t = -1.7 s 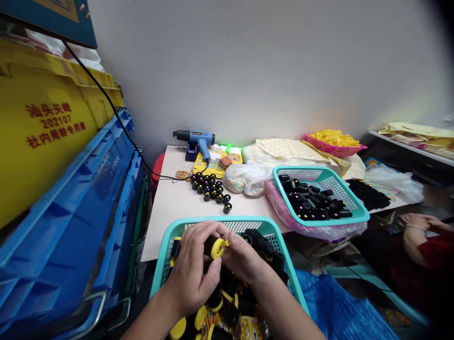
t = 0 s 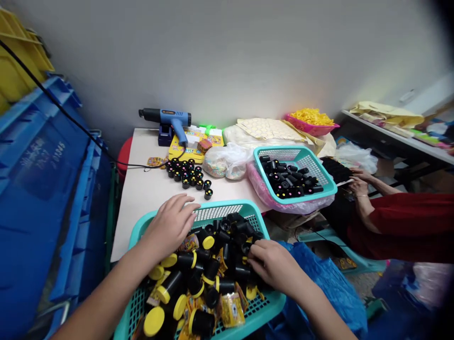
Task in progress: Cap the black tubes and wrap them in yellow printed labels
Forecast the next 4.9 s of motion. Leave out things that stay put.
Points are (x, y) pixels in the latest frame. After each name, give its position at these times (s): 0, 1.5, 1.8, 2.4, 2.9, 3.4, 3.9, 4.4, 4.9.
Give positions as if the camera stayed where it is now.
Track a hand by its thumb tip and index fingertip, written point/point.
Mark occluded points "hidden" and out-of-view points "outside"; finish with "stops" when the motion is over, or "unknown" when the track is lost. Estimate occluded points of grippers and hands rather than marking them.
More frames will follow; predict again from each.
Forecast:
yellow plastic cap: hidden (194, 233) (189, 236) (189, 259) (203, 253) (201, 231) (201, 225) hidden hidden
black tube: hidden (183, 237) (178, 241) (182, 258) (193, 250) (192, 238) (193, 231) hidden hidden
left hand: (195, 214)/(201, 207) (185, 243)/(197, 221) (186, 246)/(196, 228) (188, 265)/(194, 236) (200, 262)/(205, 236) (199, 238)/(202, 212) (194, 234)/(201, 225) (167, 214)/(171, 211) (216, 183)/(215, 178)
right hand: (254, 259)/(255, 265) (201, 223)/(209, 217) (196, 229)/(207, 227) (195, 255)/(187, 241) (206, 263)/(185, 234) (218, 215)/(192, 223) (255, 262)/(251, 268) (256, 258)/(255, 264) (259, 218)/(250, 218)

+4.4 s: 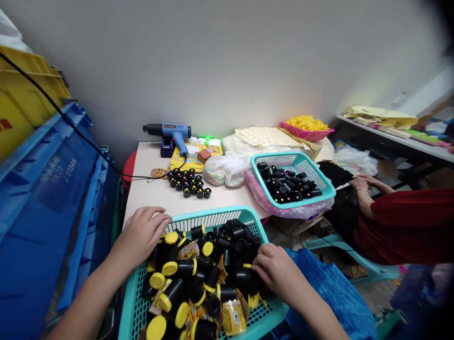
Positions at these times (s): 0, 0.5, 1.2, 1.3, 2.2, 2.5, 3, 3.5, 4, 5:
yellow plastic cap: hidden (244, 224) (204, 230) (201, 233) (207, 254) (212, 243) (208, 235) hidden hidden hidden
black tube: hidden (210, 187) (194, 237) (193, 239) (198, 248) (205, 247) hidden hidden hidden hidden
yellow plastic cap: hidden hidden hidden hidden hidden hidden hidden (257, 252) (211, 228) (204, 255)
black tube: hidden hidden hidden hidden hidden hidden hidden (207, 187) (201, 234) (196, 254)
left hand: (169, 221)/(172, 219) (216, 191)/(214, 186) (201, 240)/(209, 221) (199, 242)/(208, 221) (200, 262)/(205, 228) (209, 249)/(217, 216) (211, 225)/(217, 224) (211, 188)/(211, 189) (205, 240)/(211, 221) (199, 264)/(207, 239)
right hand: (255, 263)/(254, 270) (254, 222)/(247, 223) (210, 225)/(216, 215) (207, 227)/(215, 216) (222, 252)/(196, 245) (219, 241)/(201, 235) (264, 276)/(262, 281) (262, 241)/(260, 241) (218, 227)/(222, 220) (206, 253)/(196, 242)

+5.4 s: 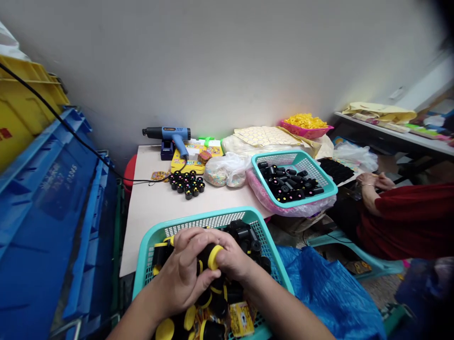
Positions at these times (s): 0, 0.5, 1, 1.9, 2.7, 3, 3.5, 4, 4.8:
yellow plastic cap: (216, 257) (185, 244) hidden hidden hidden hidden hidden hidden hidden
yellow plastic cap: hidden hidden hidden hidden (200, 244) (195, 246) (193, 249) (196, 269) (205, 260)
black tube: hidden hidden hidden (190, 190) (190, 252) (185, 251) (185, 252) (189, 267) (196, 257)
left hand: (211, 267)/(210, 239) (187, 243)/(201, 233) (178, 222)/(182, 217) (193, 195)/(190, 190) (190, 259)/(197, 241) (188, 259)/(196, 237) (188, 258)/(190, 230) (195, 281)/(198, 241) (201, 275)/(199, 242)
right hand: (220, 263)/(194, 248) (257, 254)/(260, 259) (272, 312)/(274, 316) (272, 306)/(273, 309) (210, 237)/(216, 243) (205, 239)/(213, 245) (202, 243)/(210, 247) (199, 260)/(179, 254) (205, 273)/(189, 251)

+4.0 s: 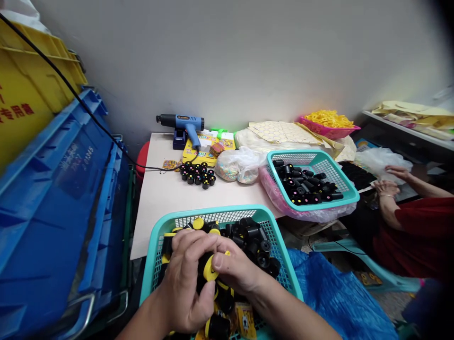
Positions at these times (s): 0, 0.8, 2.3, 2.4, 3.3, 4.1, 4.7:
yellow plastic cap: (211, 267) (219, 259) hidden hidden hidden hidden hidden
black tube: (203, 264) (210, 255) hidden hidden hidden hidden hidden
yellow plastic cap: hidden hidden hidden hidden (222, 229) (209, 245) (212, 258)
black tube: hidden hidden hidden hidden (208, 237) (201, 242) (203, 251)
left hand: (207, 278)/(214, 240) (213, 272)/(215, 240) (206, 185)/(207, 184) (207, 186)/(207, 184) (210, 244)/(217, 223) (203, 252)/(210, 221) (204, 265)/(205, 230)
right hand: (215, 260)/(192, 249) (221, 274)/(202, 246) unknown

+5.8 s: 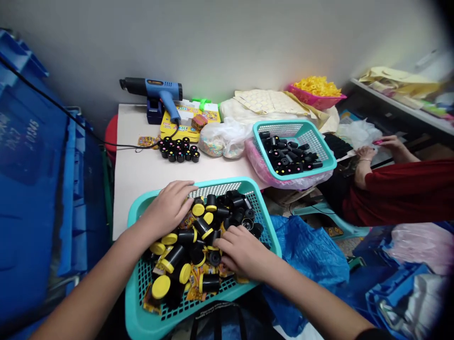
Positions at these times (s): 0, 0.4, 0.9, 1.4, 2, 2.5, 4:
yellow plastic cap: hidden hidden hidden hidden (276, 209) (219, 198) (208, 230)
black tube: hidden hidden hidden hidden (205, 153) (206, 207) (202, 227)
left hand: (191, 198)/(196, 190) (181, 199)/(184, 187) (226, 228)/(241, 217) (218, 187)/(218, 188) (208, 150)/(208, 152) (208, 212)/(213, 195) (204, 238)/(211, 207)
right hand: (222, 261)/(216, 250) (243, 222)/(244, 222) (182, 253)/(192, 213) (258, 232)/(253, 231) (267, 204)/(267, 211) (225, 198)/(215, 190) (213, 221)/(196, 216)

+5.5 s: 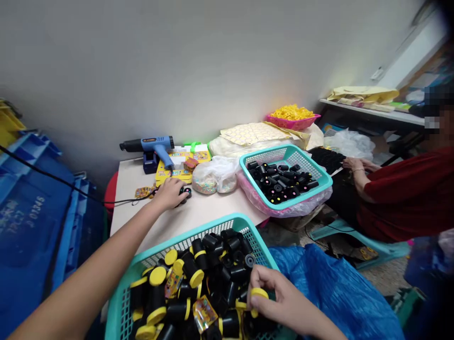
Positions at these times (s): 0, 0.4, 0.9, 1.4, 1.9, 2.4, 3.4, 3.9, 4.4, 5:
yellow plastic cap: (258, 299) (248, 257) (199, 258) (186, 272) (192, 298) (192, 313) (154, 292) hidden hidden hidden
black tube: (184, 193) (190, 188) (190, 268) (177, 280) (184, 298) (179, 307) hidden hidden hidden hidden
yellow plastic cap: hidden hidden hidden hidden hidden hidden hidden (251, 275) (240, 242) (188, 260)
black tube: hidden hidden hidden hidden hidden hidden hidden (178, 195) (192, 194) (179, 267)
left hand: (187, 193)/(186, 190) (193, 191)/(192, 189) (194, 276)/(199, 246) (185, 281)/(191, 247) (188, 308)/(194, 275) (187, 330)/(174, 288) (160, 286)/(175, 276) (180, 199)/(182, 191) (193, 200)/(199, 192) (182, 272)/(193, 246)
right hand: (253, 302)/(261, 298) (253, 258)/(244, 260) (203, 248)/(204, 248) (192, 266)/(198, 265) (195, 301)/(169, 283) (214, 284)/(176, 298) (247, 299)/(248, 299) (248, 265)/(253, 274) (243, 243)/(241, 237) (191, 255)/(199, 236)

